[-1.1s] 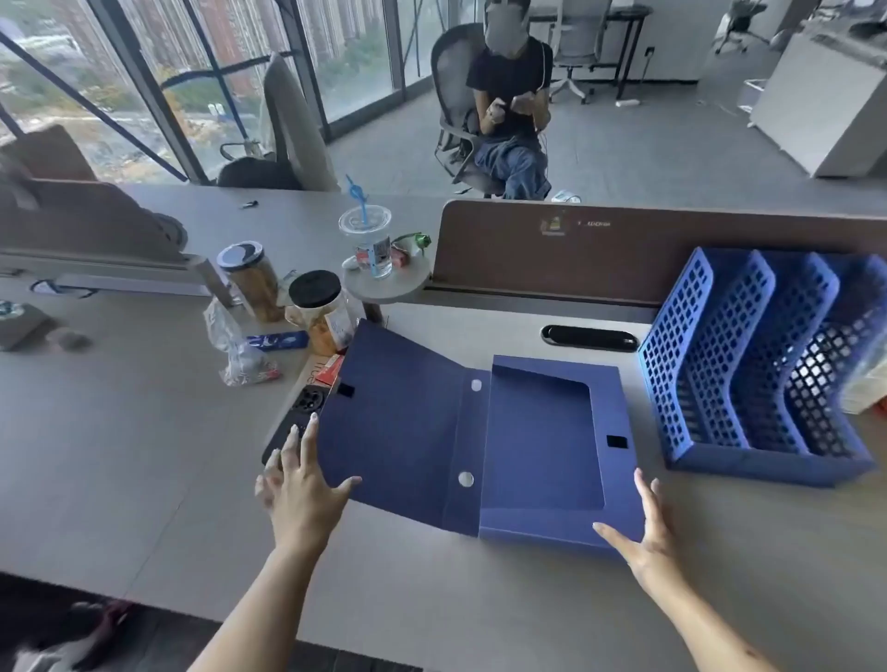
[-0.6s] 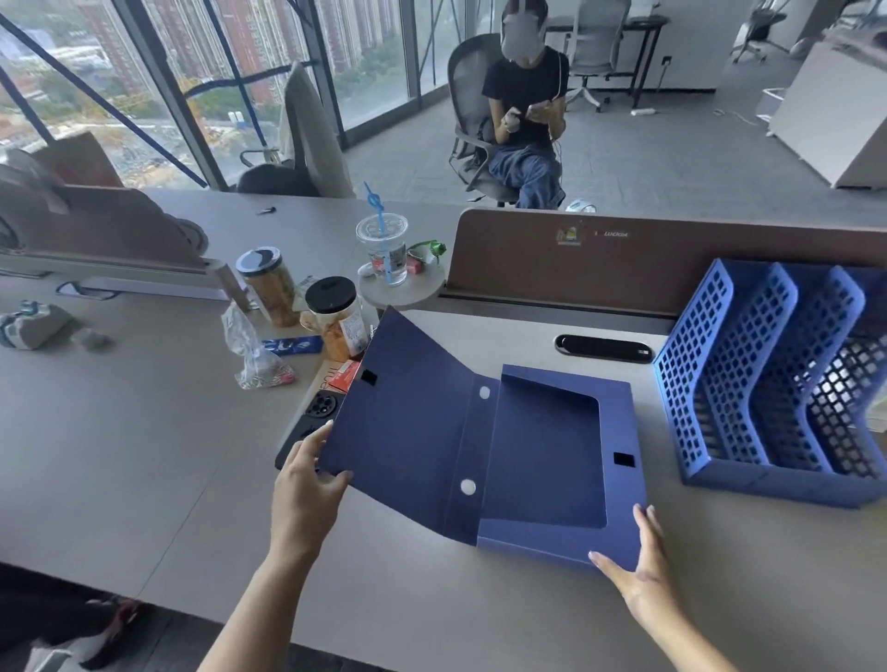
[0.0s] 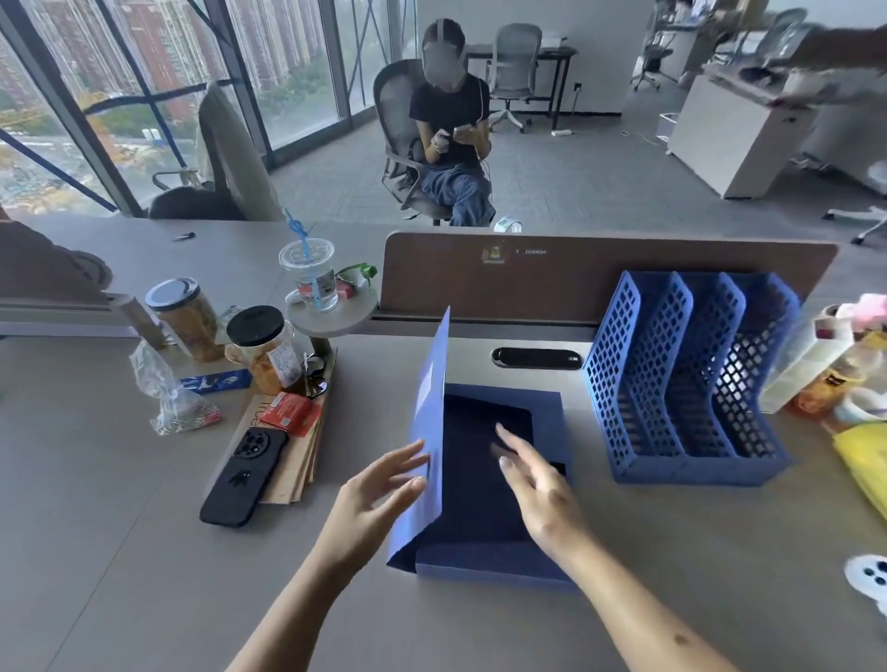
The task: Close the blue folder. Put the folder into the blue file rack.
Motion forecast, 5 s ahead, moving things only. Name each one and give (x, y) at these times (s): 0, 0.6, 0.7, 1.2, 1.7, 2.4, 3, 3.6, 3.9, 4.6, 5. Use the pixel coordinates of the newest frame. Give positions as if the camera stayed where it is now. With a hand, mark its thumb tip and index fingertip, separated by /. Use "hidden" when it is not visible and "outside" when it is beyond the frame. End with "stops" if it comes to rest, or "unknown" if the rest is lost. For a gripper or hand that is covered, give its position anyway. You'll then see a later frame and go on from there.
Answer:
blue box folder: (478, 471) (491, 468) (495, 471) (500, 477) (501, 480) (504, 483) (499, 481) (592, 432) (698, 446) (750, 353) (715, 329)
left hand: (427, 484)/(426, 445) (502, 488)/(432, 435) (512, 495)/(446, 439) (525, 512)/(464, 447) (528, 518)/(470, 450) (499, 506)/(452, 444) (473, 493)/(438, 444) (552, 458)/(517, 394) (641, 469)/(613, 392) (789, 307)/(720, 243) (751, 315)/(706, 234)
right hand: (501, 461)/(494, 426) (540, 481)/(554, 432) (548, 489)/(564, 443) (560, 523)/(574, 475) (589, 527)/(575, 478) (580, 497)/(579, 464) (562, 465)/(569, 470) (673, 407)/(688, 380) (779, 444)/(834, 347) (790, 368)/outside (723, 377)/(804, 334)

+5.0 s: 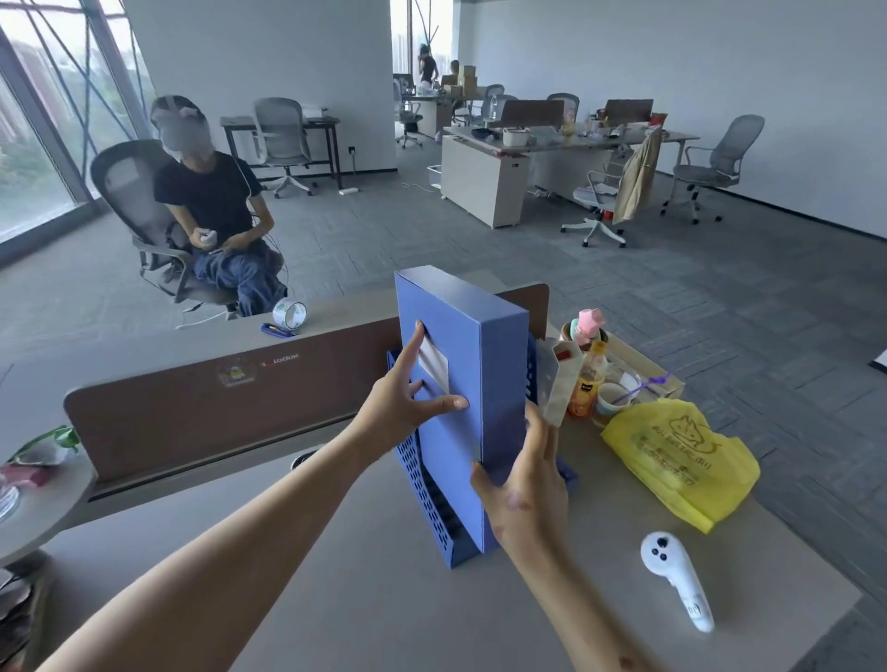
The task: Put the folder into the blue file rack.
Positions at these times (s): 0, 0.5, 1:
blue box folder: (467, 402) (452, 395) (449, 421)
left hand: (473, 402)/(423, 320) (455, 439)/(415, 350) (447, 462)/(415, 392)
right hand: (475, 464)/(522, 402) (452, 482)/(494, 442) (452, 514)/(487, 473)

